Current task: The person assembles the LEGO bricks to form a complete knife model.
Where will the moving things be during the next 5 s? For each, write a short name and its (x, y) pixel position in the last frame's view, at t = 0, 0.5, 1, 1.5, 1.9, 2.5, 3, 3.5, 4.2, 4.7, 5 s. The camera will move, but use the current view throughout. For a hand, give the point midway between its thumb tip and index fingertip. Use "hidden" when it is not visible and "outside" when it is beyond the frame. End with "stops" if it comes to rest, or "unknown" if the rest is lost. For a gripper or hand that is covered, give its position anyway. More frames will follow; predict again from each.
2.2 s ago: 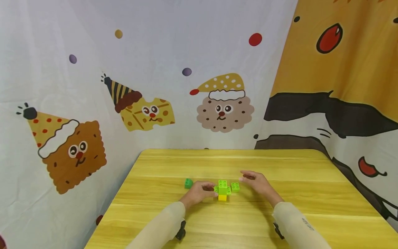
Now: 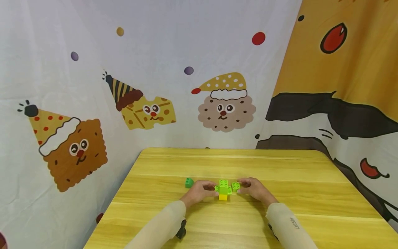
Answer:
lime green square brick: (236, 187) (236, 187) (237, 186) (237, 185) (237, 183) (236, 179) (233, 173) (229, 173) (225, 177) stops
right hand: (239, 187) (239, 187) (239, 187) (240, 186) (240, 185) (239, 179) (236, 174) (231, 174) (227, 178) (226, 181) (226, 182)

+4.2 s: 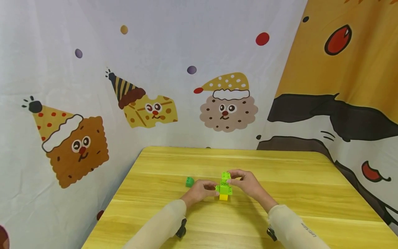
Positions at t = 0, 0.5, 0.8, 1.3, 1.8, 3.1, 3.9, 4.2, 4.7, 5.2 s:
left hand: (220, 190) (220, 190) (220, 190) (220, 191) (219, 190) (220, 191) (220, 192) (220, 192) (218, 189) (209, 179)
right hand: (228, 178) (227, 181) (227, 182) (226, 181) (225, 181) (225, 181) (226, 181) (229, 179) (237, 181) (233, 191)

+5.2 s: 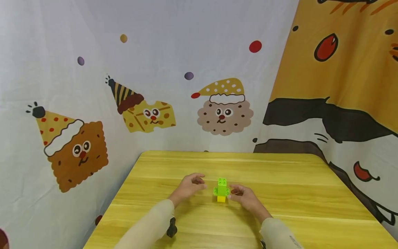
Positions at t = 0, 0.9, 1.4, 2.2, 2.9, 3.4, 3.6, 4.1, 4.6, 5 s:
dark green curved brick: (188, 185) (188, 185) (189, 185) (188, 185) (194, 176) (202, 168) (205, 166) (212, 165) (219, 168) (222, 173)
left hand: (207, 181) (185, 179) (188, 183) (189, 185) (195, 177) (202, 168) (205, 165) (212, 164) (220, 168) (223, 173)

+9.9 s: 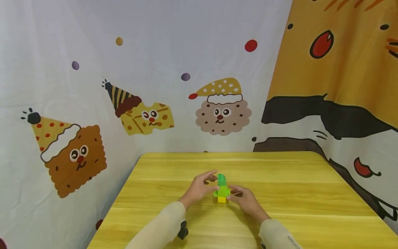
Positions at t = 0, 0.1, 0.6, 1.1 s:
right hand: (229, 192) (229, 191) (228, 186) (226, 184)

